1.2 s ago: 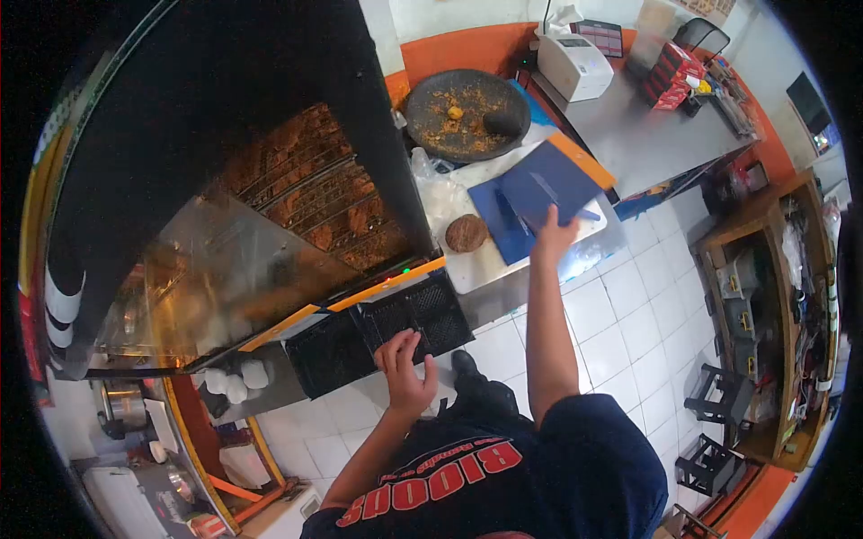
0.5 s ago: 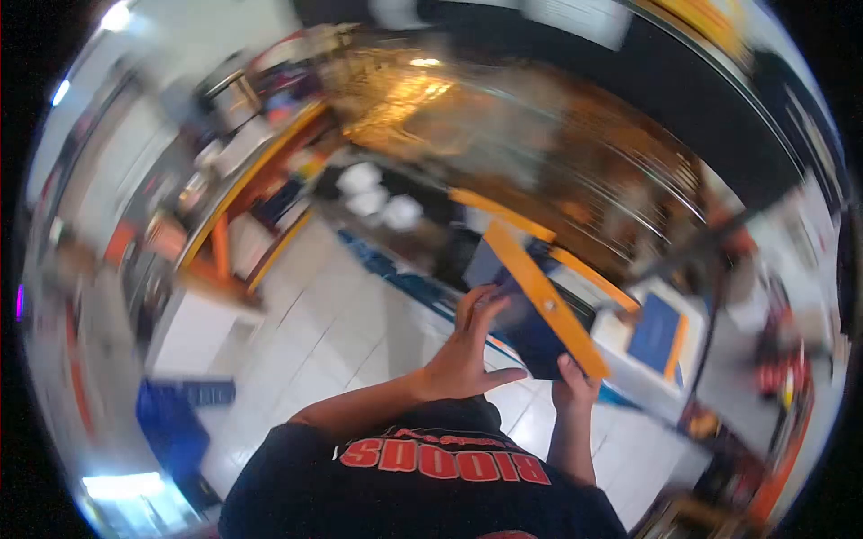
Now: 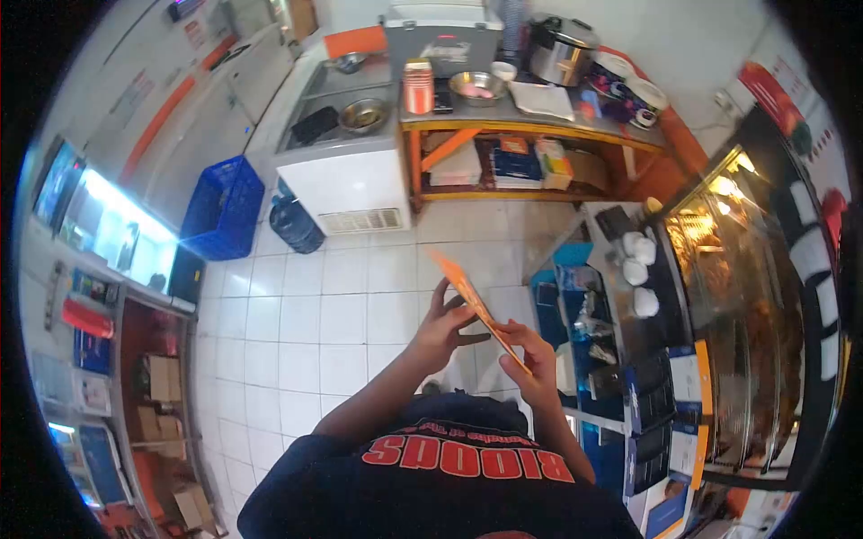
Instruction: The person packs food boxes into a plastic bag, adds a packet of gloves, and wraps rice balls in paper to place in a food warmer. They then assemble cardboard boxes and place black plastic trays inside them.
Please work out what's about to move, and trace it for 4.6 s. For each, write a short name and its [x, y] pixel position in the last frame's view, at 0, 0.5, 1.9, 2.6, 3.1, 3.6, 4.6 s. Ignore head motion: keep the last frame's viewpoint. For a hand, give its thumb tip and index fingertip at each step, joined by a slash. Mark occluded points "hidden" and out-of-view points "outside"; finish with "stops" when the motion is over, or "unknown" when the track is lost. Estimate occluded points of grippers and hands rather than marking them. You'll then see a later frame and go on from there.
blue and orange cardboard box: [480, 313] [436, 191] [259, 135] [291, 119] [289, 75] stops
black plastic tray: [314, 124] [314, 124] [302, 97] [299, 76] [286, 66] [291, 68] [307, 58]
stack of black plastic trays: [314, 127] [314, 127] [303, 100] [307, 80] [291, 69] [297, 72] [339, 58]
left hand: [469, 310]/[453, 281] [364, 210]/[349, 182] [238, 151]/[241, 147] [279, 129]/[275, 128] [294, 71]/[290, 61] [297, 73]/[294, 64] [291, 68]/[305, 68]
right hand: [502, 357]/[500, 336] [484, 172]/[498, 164] [312, 111]/[312, 106] [313, 74]/[316, 75] [299, 71]/[300, 73] [304, 70]/[306, 72] [327, 70]/[324, 68]

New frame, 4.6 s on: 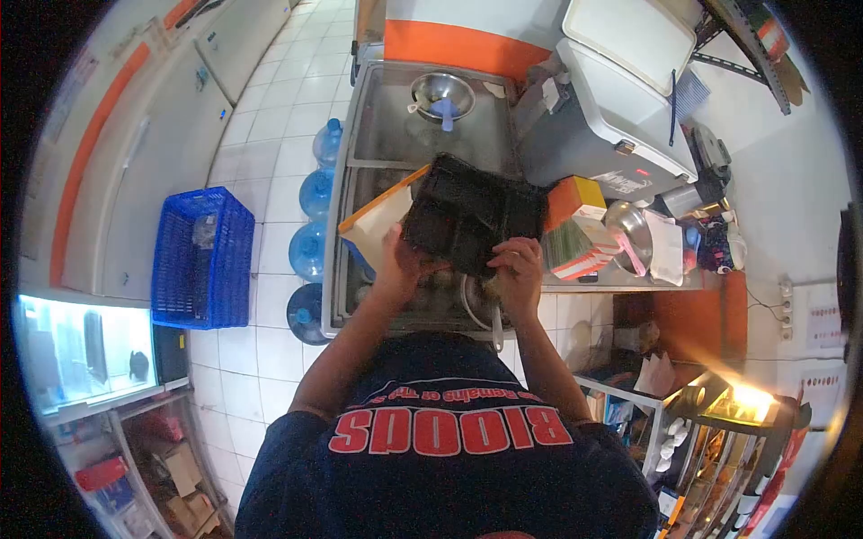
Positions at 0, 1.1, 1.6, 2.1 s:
blue and orange cardboard box: [382, 224] [383, 206] [390, 217] [386, 213]
black plastic tray: [454, 216] [369, 241] [397, 237] [388, 234]
stack of black plastic trays: [516, 216] [499, 212] stops
left hand: [397, 223]/[425, 214] [376, 266]/[360, 257] [359, 268]/[351, 259] [356, 262]/[349, 257]
right hand: [500, 267]/[497, 263] [375, 233]/[372, 225] [395, 230]/[393, 227] [396, 229]/[390, 222]

